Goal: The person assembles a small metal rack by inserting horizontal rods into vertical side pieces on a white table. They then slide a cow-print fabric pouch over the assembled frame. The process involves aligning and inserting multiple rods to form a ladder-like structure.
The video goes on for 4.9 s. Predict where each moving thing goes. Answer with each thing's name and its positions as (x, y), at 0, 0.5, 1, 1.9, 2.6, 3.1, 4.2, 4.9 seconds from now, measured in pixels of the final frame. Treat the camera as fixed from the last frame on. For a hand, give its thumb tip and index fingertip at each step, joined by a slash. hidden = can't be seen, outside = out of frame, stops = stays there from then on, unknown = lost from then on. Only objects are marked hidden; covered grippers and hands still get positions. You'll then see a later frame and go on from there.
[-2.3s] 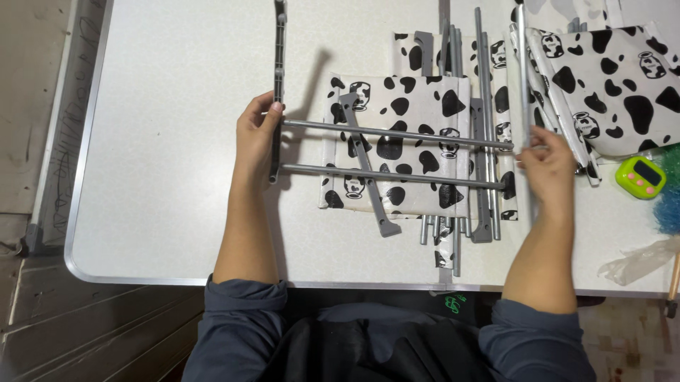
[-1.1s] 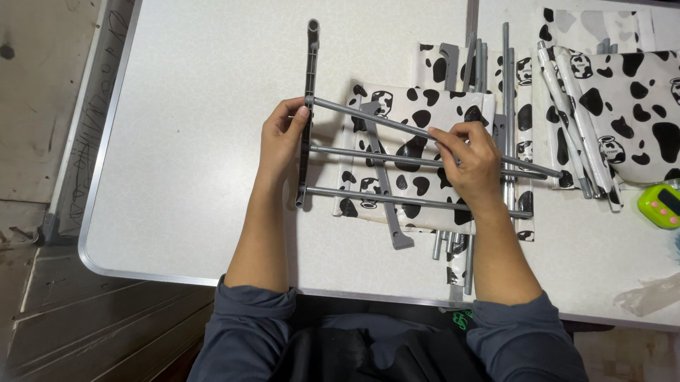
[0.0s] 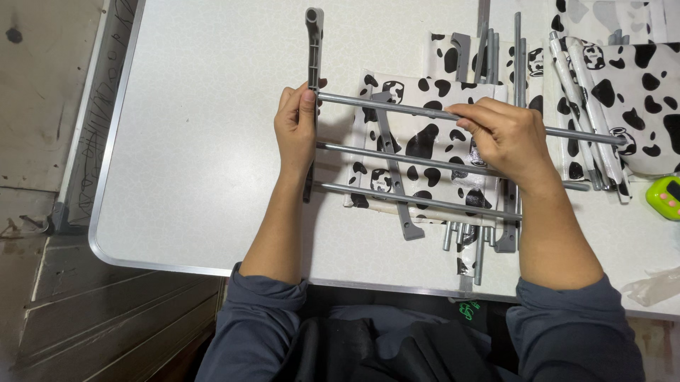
gray rack side piece with attached rods: (377, 155) (374, 154) (374, 152) (351, 131) (357, 137) (362, 141) (377, 168) (378, 175)
gray metal rod: (470, 118) (450, 120) (447, 119) (396, 79) (401, 87) (409, 95) (443, 129) (440, 132)
gray metal rod: (524, 95) (524, 95) (524, 95) (524, 95) (549, 135) (548, 128) (477, 108) (470, 97)
left hand: (313, 92)/(324, 85) (308, 88)/(320, 83) (304, 89)/(314, 85) (255, 84)/(271, 85) (266, 88)/(281, 89) (286, 89)/(288, 86) (313, 102)/(316, 80) (306, 87)/(307, 62)
right hand: (460, 120)/(453, 114) (449, 128)/(455, 105) (460, 125)/(464, 123) (563, 148)/(572, 137) (526, 162)/(533, 151) (533, 165)/(539, 157) (472, 116)/(475, 108) (471, 98)/(466, 94)

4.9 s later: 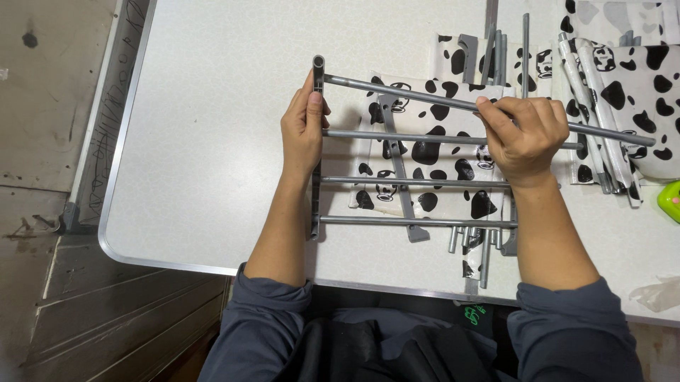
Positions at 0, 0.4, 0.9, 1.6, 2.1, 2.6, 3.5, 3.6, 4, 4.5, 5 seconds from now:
gray rack side piece with attached rods: (388, 181) (387, 182) (395, 190) (387, 195) (383, 198) (376, 187) (369, 166) (368, 165) (375, 152) (387, 157) (369, 168)
gray metal rod: (452, 139) (461, 145) (459, 158) (447, 158) (454, 169) (428, 150) (403, 122) (405, 121) (414, 114) (420, 120) (399, 132)
gray metal rod: (489, 108) (483, 102) (487, 114) (468, 105) (468, 119) (437, 102) (403, 86) (405, 85) (422, 81) (440, 91) (426, 100)
gray plastic side piece: (511, 228) (511, 228) (511, 228) (511, 228) (511, 228) (511, 228) (511, 228) (511, 228) (511, 228) (633, 235) (628, 214)
left hand: (318, 93)/(318, 67) (313, 95)/(316, 68) (325, 98)/(328, 71) (306, 94)/(314, 75) (308, 95)/(314, 72) (297, 91)/(304, 74) (283, 102)/(278, 93) (286, 103)/(279, 91) (324, 114)/(308, 84) (379, 160)/(384, 158) (379, 173)/(388, 160)
right hand: (484, 105)/(479, 101) (476, 102)/(483, 100) (487, 121)/(484, 108) (554, 124)/(570, 116) (559, 141)/(566, 139) (529, 122)/(535, 111) (524, 178)/(537, 164) (519, 181)/(538, 165) (517, 183)/(537, 166) (527, 181)/(533, 169) (528, 181)/(541, 167)

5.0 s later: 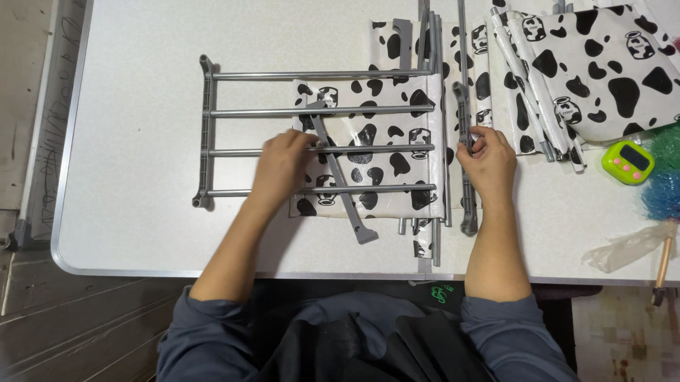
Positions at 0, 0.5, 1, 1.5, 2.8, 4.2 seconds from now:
gray rack side piece with attached rods: (297, 151) (293, 151) (294, 150) (294, 149) (284, 149) (259, 120)
gray metal rod: (322, 111) (321, 110) (321, 110) (321, 109) (308, 108) (280, 78)
gray metal rod: (322, 74) (320, 73) (319, 72) (320, 70) (305, 71) (274, 42)
gray plastic side piece: (466, 159) (476, 151) (475, 137) (489, 116) (444, 109) (439, 112)
folded cow-print fabric panel: (369, 145) (369, 145) (369, 145) (369, 145) (369, 145) (387, 142)
left hand: (308, 155)/(315, 140) (345, 152)/(355, 143) (347, 150)/(355, 142) (340, 152)/(357, 141) (367, 192)/(370, 177) (341, 152)/(343, 141)
right hand: (461, 148)/(473, 132) (482, 140)/(483, 128) (487, 123)/(472, 112) (506, 102)/(485, 97) (443, 134)/(456, 117) (435, 142)/(455, 123)

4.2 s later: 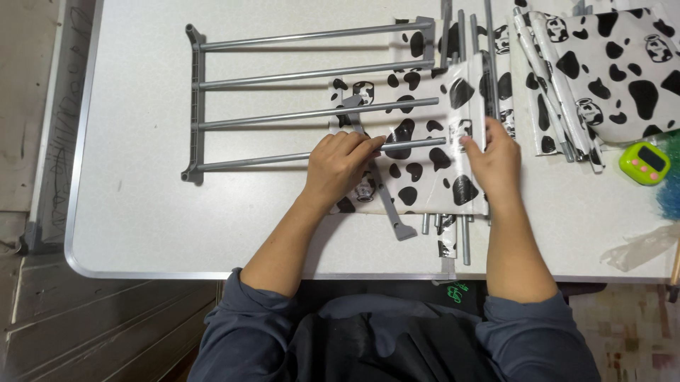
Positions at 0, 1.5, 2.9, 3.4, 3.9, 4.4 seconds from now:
gray metal rod: (316, 36) (327, 42) (323, 40) (321, 46) (321, 45) (288, 28)
gray plastic side piece: (380, 180) (380, 180) (580, 83) (675, 90) (632, 101) (632, 101)
gray plastic side piece: (428, 42) (428, 42) (428, 42) (428, 42) (428, 42) (457, 71)
folded cow-print fabric panel: (412, 140) (518, 104) (526, 94) (612, 70) stops
bunch of gray metal rods: (448, 222) (448, 222) (448, 222) (448, 222) (448, 222) (496, 137)
left hand: (376, 150)/(380, 139) (381, 167)/(382, 157) (378, 165)/(382, 153) (381, 167)/(384, 157) (378, 169)/(383, 156) (390, 191)/(401, 190)
right hand: (463, 141)/(483, 123) (492, 123)/(517, 105) (534, 137)/(555, 117) (620, 116)/(645, 104) (601, 125)/(671, 98) (440, 154)/(433, 128)

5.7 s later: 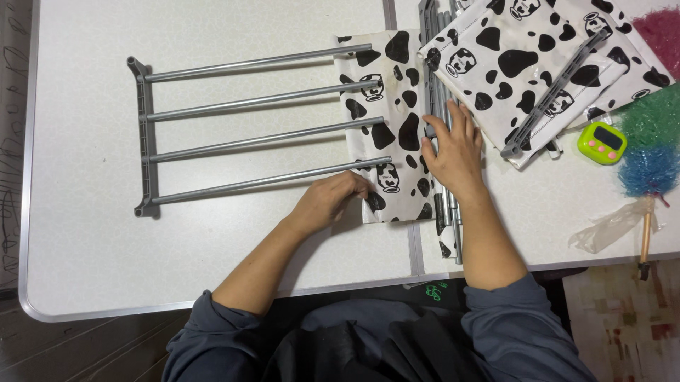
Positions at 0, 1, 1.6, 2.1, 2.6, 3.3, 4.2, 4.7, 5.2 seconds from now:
gray rack side piece with attached rods: (246, 142) (246, 142) (246, 142) (246, 142) (246, 142) (268, 127) (286, 136) (309, 140) (306, 139)
gray metal rod: (263, 100) (263, 100) (263, 100) (263, 100) (263, 100) (283, 90) (304, 99) (328, 103) (322, 101)
gray metal rod: (259, 62) (259, 62) (259, 62) (259, 62) (259, 62) (279, 55) (302, 66) (328, 67) (326, 65)
gray plastic side piece: (428, 74) (432, 26) stops
cow-print fabric pouch: (393, 127) (379, 174) (330, 146) (287, 132) (407, 121) (506, 132) (495, 103) (514, 101) (476, 85)
bunch of gray metal rods: (446, 143) (456, 164) stops
left hand: (350, 193)/(360, 192) (289, 182)/(287, 179) (232, 141)/(237, 134) (197, 136)/(199, 107) (233, 128)/(218, 113) (172, 141)/(160, 123) (189, 150)/(183, 135) (221, 148)/(211, 132) (219, 149)/(208, 134)
right hand: (429, 143)/(426, 119) (448, 139)/(442, 115) (415, 156)/(411, 135) (418, 114)/(408, 113) (507, 72)/(511, 65) (591, 103)/(598, 101) (589, 76)/(597, 70) (610, 109)/(620, 92) (535, 111)/(545, 102)

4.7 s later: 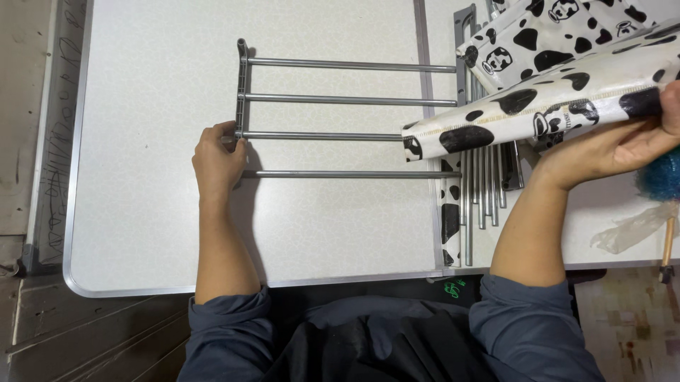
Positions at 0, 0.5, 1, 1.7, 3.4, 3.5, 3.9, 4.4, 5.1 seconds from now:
gray rack side piece with attached rods: (329, 137) (327, 135) (333, 136) (331, 136) (322, 140) (312, 141) (241, 100) stops
gray metal rod: (353, 65) (352, 62) (358, 59) (360, 57) hidden hidden (408, 57) stops
gray plastic side piece: (462, 62) (462, 62) (462, 62) (462, 62) (462, 62) (462, 62) (462, 62) (462, 62) (464, 39)
cow-print fabric pouch: (547, 104) (505, 86) (500, 94) (490, 96) (371, 63) (369, 78) (362, 121) stops
left hand: (242, 142)/(232, 127) (240, 143)/(230, 129) (242, 146)/(232, 131) (241, 144)/(232, 129) (242, 147)/(232, 124) (242, 148)/(231, 123) (247, 144)/(254, 124) (268, 150)/(261, 124) (266, 147)/(265, 131)
right hand: (649, 115)/(662, 97) (565, 114)/(576, 105) (558, 117)/(569, 104) (543, 123)/(552, 108) outside/(516, 4) unknown

